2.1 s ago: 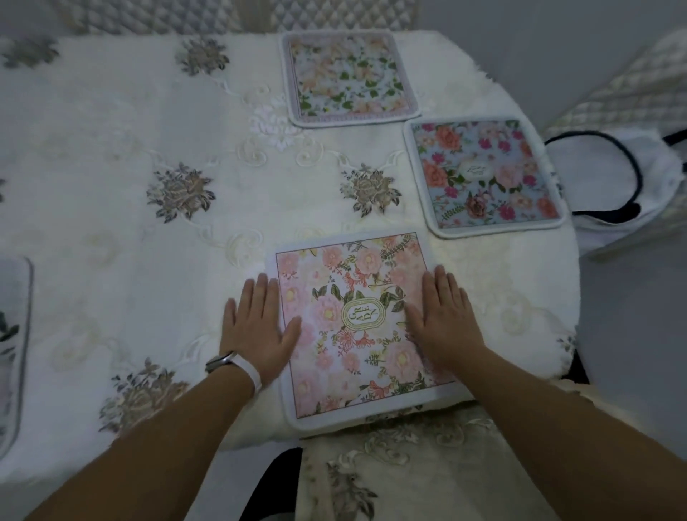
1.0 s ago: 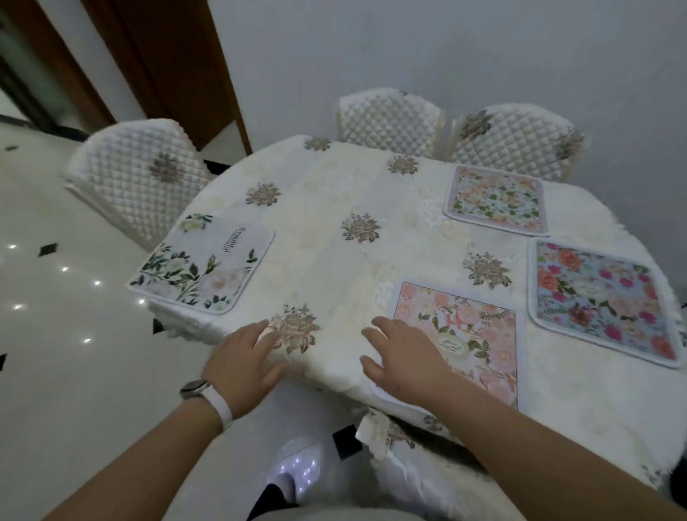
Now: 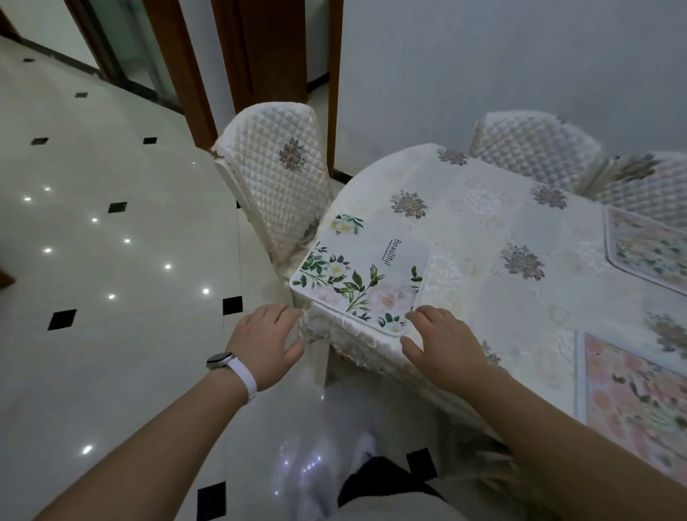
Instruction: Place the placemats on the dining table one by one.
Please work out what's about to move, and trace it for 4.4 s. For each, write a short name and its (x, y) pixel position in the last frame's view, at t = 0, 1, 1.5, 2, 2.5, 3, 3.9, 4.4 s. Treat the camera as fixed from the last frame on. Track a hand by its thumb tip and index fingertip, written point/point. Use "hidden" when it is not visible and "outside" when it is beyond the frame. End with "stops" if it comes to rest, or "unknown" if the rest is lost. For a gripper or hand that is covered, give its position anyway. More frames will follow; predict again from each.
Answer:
white floral placemat with 'Beautiful' text: (362, 273) (363, 287) (357, 285) (324, 261) (231, 231) (155, 208) (184, 126) (235, 114)
left hand: (300, 342)/(293, 323) (316, 254)/(307, 252) (321, 250)/(320, 250) (283, 234)/(284, 232) (165, 210)/(168, 208) (72, 194)/(75, 191) (136, 94)/(139, 93) (198, 79)/(201, 80)
right hand: (404, 336)/(407, 315) (409, 283)/(420, 284) (404, 279)/(411, 280) (372, 244)/(372, 241) (264, 203)/(264, 199) (172, 167)/(173, 161) (205, 92)/(206, 91) (246, 85)/(250, 84)

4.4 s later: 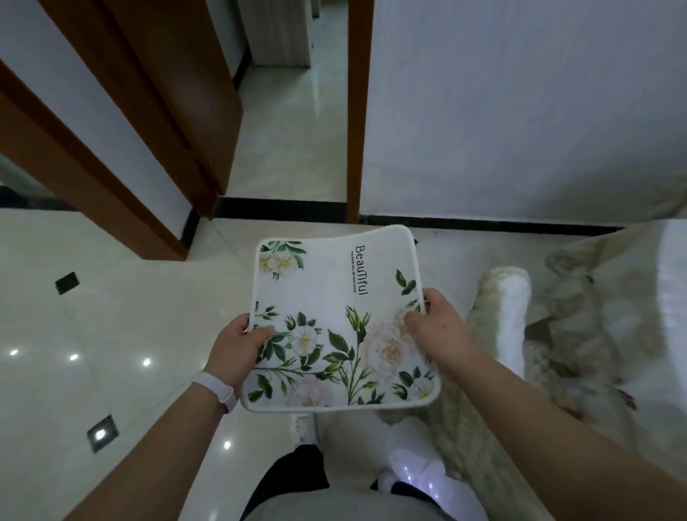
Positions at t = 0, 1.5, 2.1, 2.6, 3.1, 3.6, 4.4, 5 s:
white floral placemat with 'Beautiful' text: (337, 320) (556, 118) (663, 140) outside outside outside outside outside
left hand: (273, 330)/(275, 322) (525, 89)/(528, 90) (645, 104)/(649, 104) outside outside outside outside outside
right hand: (408, 311)/(407, 300) (607, 140)/(614, 140) outside outside outside outside outside outside

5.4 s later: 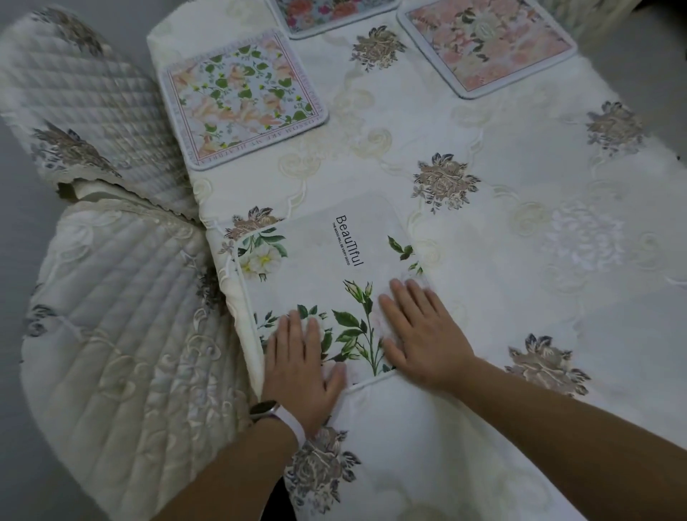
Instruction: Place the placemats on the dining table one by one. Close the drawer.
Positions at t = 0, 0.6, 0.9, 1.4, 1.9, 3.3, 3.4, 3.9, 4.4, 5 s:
left hand: (339, 363)/(310, 322) (349, 305)/(338, 258) (317, 283)/(293, 250) (310, 397)/(280, 354) (316, 460)/(299, 409) outside unknown
right hand: (385, 333)/(386, 293) (344, 279)/(345, 245) (371, 259)/(388, 224) (425, 358)/(432, 311) (435, 381)/(434, 355) unknown

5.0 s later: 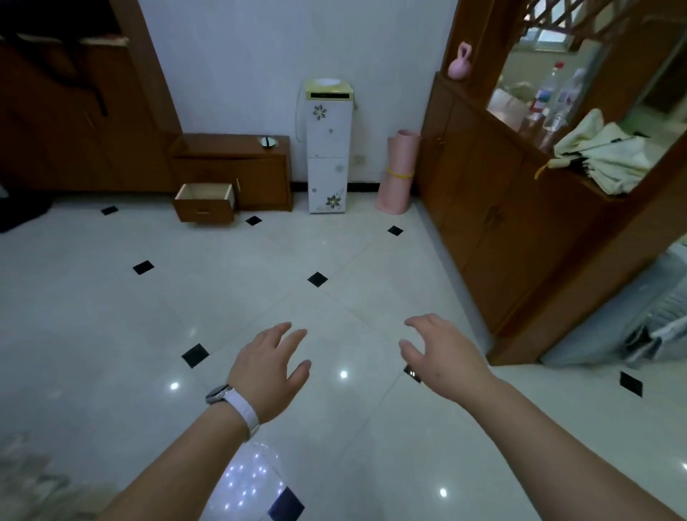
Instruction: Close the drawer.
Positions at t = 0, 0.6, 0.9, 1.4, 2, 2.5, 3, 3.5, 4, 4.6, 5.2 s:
left hand: (307, 363)/(300, 336) (290, 234)/(279, 227) (275, 208)/(263, 206) (207, 173)/(202, 174) (166, 144)/(164, 145) (137, 116)/(136, 116) (133, 118)/(135, 121) (137, 127)/(142, 131) (171, 168)/(174, 171) (183, 202)/(185, 202) (185, 202)/(188, 199)
right hand: (401, 340)/(405, 320) (350, 217)/(348, 209) (327, 193)/(325, 190) (251, 157)/(252, 155) (208, 129)/(210, 129) (167, 114)/(169, 116) (161, 114)/(165, 115) (163, 120)/(168, 122) (187, 161)/(190, 162) (207, 199)/(210, 195) (211, 201)/(215, 197)

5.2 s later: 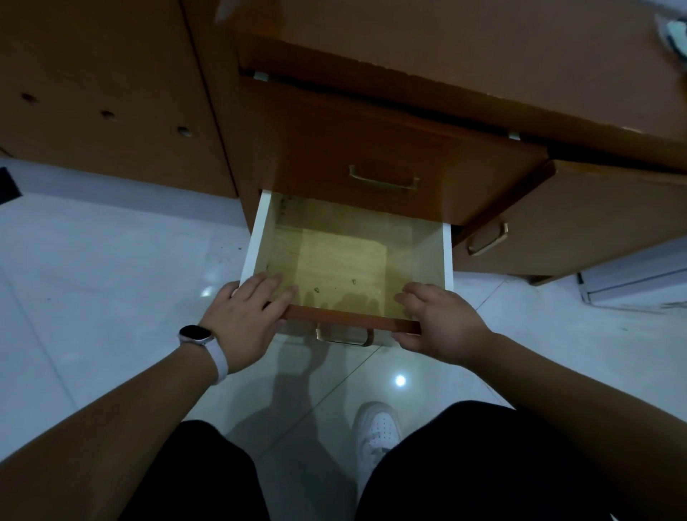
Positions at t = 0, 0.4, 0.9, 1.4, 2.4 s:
wooden drawer with brass handle and pale interior: (347, 279) (348, 268) (350, 252) (353, 235) (353, 227)
left hand: (277, 320)/(283, 290) (282, 289)/(288, 257) (296, 239)/(303, 202) (302, 211)/(309, 179) (300, 215)/(313, 187)
right hand: (395, 338)/(398, 297) (398, 303)/(409, 255) (399, 255)/(423, 211) (400, 225)/(426, 198) (399, 223)/(410, 208)

